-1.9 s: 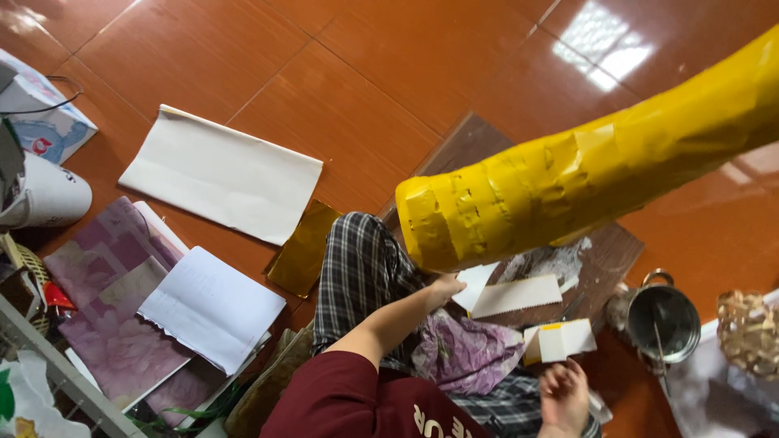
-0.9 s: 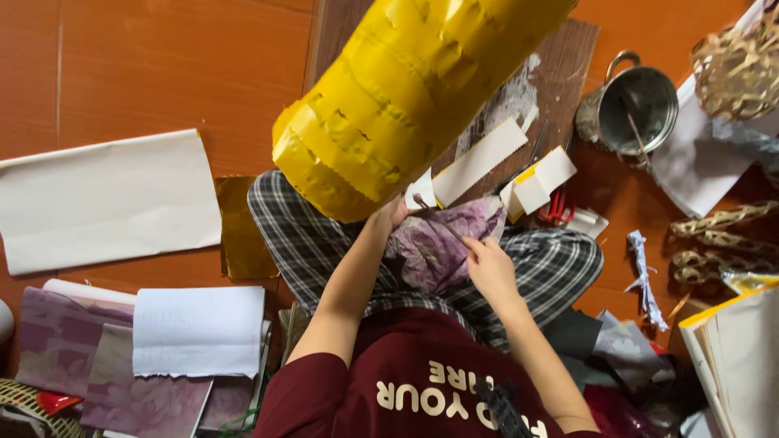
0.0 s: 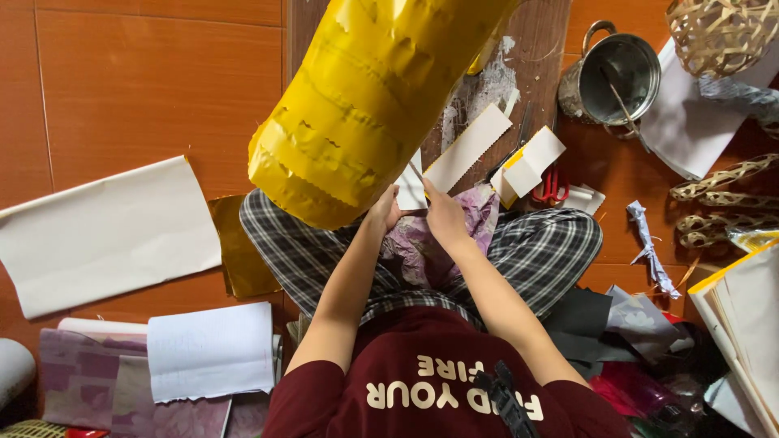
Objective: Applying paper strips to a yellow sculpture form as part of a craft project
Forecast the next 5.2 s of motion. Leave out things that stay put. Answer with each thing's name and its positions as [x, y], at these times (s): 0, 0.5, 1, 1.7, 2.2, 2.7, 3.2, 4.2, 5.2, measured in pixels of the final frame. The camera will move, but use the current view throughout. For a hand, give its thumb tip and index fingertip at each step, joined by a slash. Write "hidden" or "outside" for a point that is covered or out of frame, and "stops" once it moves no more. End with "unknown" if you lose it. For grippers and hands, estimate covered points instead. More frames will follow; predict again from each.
yellow and white paper strip: [410, 183] [412, 176] [413, 165] [496, 183] [552, 112] outside outside outside hidden
thin wooden glue stick: [421, 178] [423, 174] [449, 146] [596, 106] stops
left hand: [400, 181]/[406, 182] [402, 183]/[406, 183] [403, 176]/[404, 174] [453, 157]/[445, 137] [533, 190]/[562, 62] outside outside outside outside
right hand: [434, 204]/[423, 180] [438, 204]/[427, 179] [466, 181]/[458, 161] [506, 185]/[504, 174] [576, 80]/[550, 91] outside outside outside outside

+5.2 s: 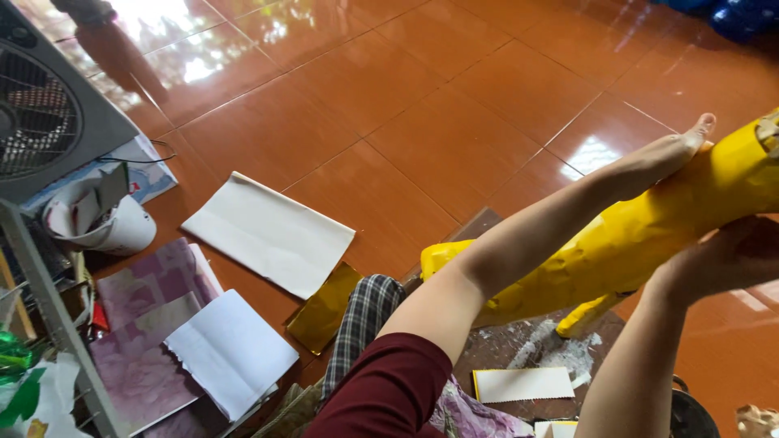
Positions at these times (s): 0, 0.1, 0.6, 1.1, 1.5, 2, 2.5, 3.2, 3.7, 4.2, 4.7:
yellow and white paper strip: [523, 384] [523, 384] [523, 384] [523, 384] [570, 346] [572, 335] [514, 309] [509, 299] [507, 303] stops
thin wooden glue stick: [633, 409] [633, 409] [633, 409] [633, 409] [633, 409] [640, 391] [520, 371] [476, 379] [507, 343] [500, 318] [481, 319]
left hand: [706, 117]/[716, 169] [699, 119]/[711, 133] [367, 271]/[373, 270] [470, 361]/[471, 356] [469, 357]/[465, 339] [460, 331]/[462, 327] [443, 336]/[441, 331] [449, 336]/[450, 338] [446, 339]/[444, 339] stops
right hand: [751, 216]/[756, 229] [731, 239]/[728, 244] [576, 332]/[599, 307] [516, 386]/[510, 368] [598, 378]/[632, 391] [636, 414]/[629, 404] [529, 387]/[525, 375] [483, 422]/[480, 407] [506, 393]/[508, 367] [495, 352]/[498, 330] [483, 360]/[483, 336]

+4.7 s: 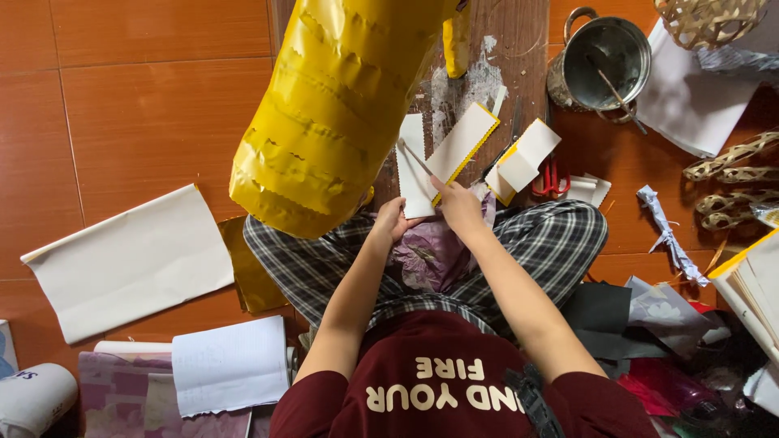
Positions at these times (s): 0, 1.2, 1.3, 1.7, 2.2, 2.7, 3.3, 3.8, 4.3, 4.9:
yellow and white paper strip: [414, 165] [417, 164] [435, 166] [460, 134] [461, 47] outside outside outside outside outside
thin wooden glue stick: [419, 162] hidden hidden hidden hidden hidden hidden hidden [632, 134] [632, 134]
left hand: [407, 200]/[406, 197] [427, 170]/[423, 171] [436, 174]/[433, 168] [401, 199]/[398, 188] [272, 91]/[273, 56] outside outside outside outside outside

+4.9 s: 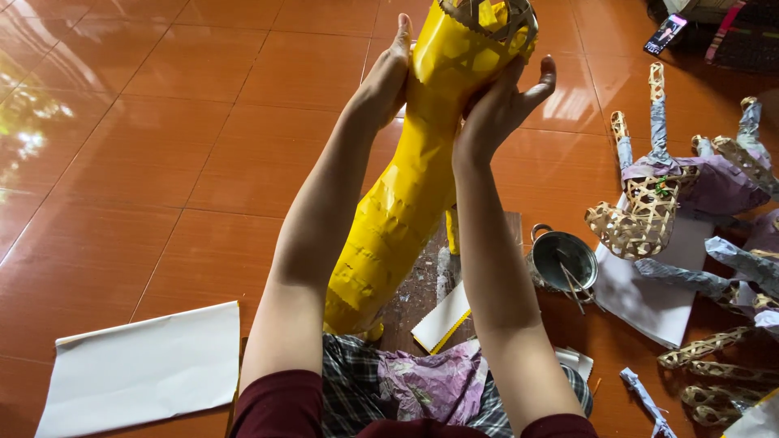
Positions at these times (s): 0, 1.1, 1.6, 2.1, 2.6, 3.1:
yellow paper animal sculpture: [402, 201] [402, 201] [421, 170] [389, 142] [414, 141] [434, 133]
left hand: [400, 22]/[445, 54] [302, 121]/[338, 119] [382, 321]/[385, 309] [411, 267]/[388, 227] [376, 258]/[366, 238] [388, 226]/[381, 207]
right hand: [522, 62]/[542, 56] [484, 166]/[487, 138] [468, 198]/[461, 192] [395, 217]/[411, 191] [429, 249]/[438, 236] [435, 229]/[448, 215]

